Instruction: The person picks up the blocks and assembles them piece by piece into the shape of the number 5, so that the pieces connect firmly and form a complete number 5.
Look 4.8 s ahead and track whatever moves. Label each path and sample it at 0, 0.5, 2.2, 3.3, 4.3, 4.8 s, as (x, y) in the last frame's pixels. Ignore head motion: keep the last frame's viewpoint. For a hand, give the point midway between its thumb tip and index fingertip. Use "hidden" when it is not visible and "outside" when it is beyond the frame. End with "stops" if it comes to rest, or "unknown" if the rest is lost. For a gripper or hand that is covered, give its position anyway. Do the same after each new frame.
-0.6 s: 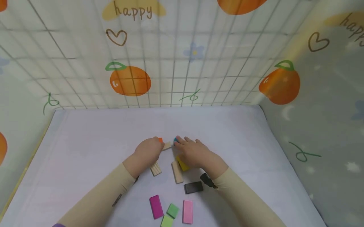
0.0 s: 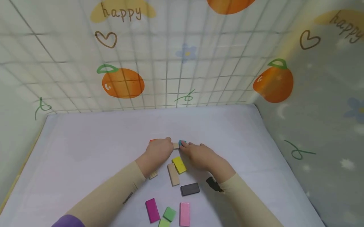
orange square block: (152, 141) (152, 142) hidden (118, 162) stops
long plain wooden block: (173, 175) (173, 175) (170, 174) (163, 180) stops
striped wooden block: (153, 175) (153, 175) (153, 175) (149, 159) (158, 153) (160, 151)
yellow rectangular block: (179, 165) (179, 165) (173, 162) (168, 167) stops
left hand: (181, 147) (184, 144) (152, 162) (160, 167) (169, 161) (170, 160)
right hand: (195, 148) (198, 149) (190, 170) (181, 176) stops

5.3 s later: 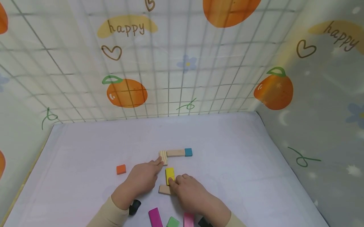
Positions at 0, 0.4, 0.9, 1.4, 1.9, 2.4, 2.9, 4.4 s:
yellow rectangular block: (170, 175) (168, 178) (167, 178) (167, 175) (166, 175) (165, 172) stops
left hand: (173, 167) (173, 167) (173, 168) (179, 188) (179, 188) unknown
right hand: (184, 185) (181, 190) (179, 186) (182, 184) (180, 183) (178, 181) stops

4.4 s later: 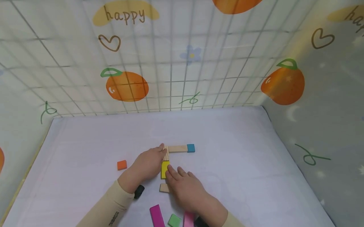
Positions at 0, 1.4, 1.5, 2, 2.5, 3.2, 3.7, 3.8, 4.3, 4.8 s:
long plain wooden block: (166, 188) (166, 188) (166, 188) (174, 187) (181, 179) (181, 174) stops
left hand: (176, 153) (177, 157) (177, 164) (182, 201) (191, 202) (192, 202) (191, 200) stops
right hand: (180, 178) (183, 182) (184, 188) (191, 195) (197, 185) (194, 182) stops

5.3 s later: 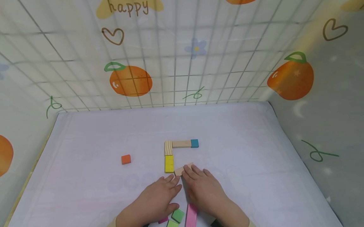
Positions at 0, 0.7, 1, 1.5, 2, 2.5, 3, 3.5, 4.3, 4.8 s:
black rectangular block: hidden (199, 189) (201, 190) (206, 192) (206, 191) hidden hidden hidden (211, 197) (211, 197)
green square block: (178, 216) (178, 216) (178, 216) (183, 208) (184, 199) (189, 190) (198, 183) (201, 176) (203, 172) (201, 169)
magenta rectangular block: (163, 220) (163, 220) (163, 220) hidden hidden hidden hidden (159, 207) stops
left hand: (192, 193) (183, 180) (188, 197) (189, 206) (192, 205) (196, 204) (201, 206) (215, 202) (217, 197) (218, 198)
right hand: (196, 179) (212, 178) (213, 188) (218, 191) (212, 190) (203, 193) (212, 183) (215, 177) (217, 176) (216, 174)

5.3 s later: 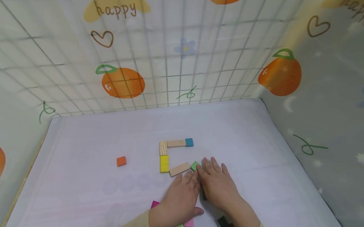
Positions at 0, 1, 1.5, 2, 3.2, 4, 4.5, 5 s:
black rectangular block: (204, 194) (204, 194) (204, 194) (204, 194) (205, 184) (203, 181) stops
right hand: (210, 170) (209, 170) (209, 170) (212, 169) (221, 172) unknown

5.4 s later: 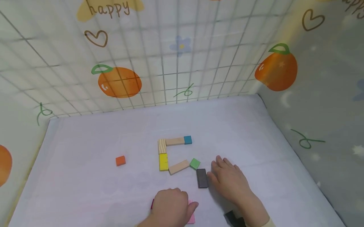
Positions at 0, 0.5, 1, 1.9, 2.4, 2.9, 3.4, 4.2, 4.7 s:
light pink rectangular block: (192, 216) (194, 205) (199, 197) (198, 202) (200, 199) (201, 198) stops
left hand: (200, 204) (203, 213) (207, 202) (202, 220) (208, 224) (209, 223) (208, 222) (209, 223) (198, 219)
right hand: (221, 166) (221, 167) (220, 174) (220, 177) (222, 175) stops

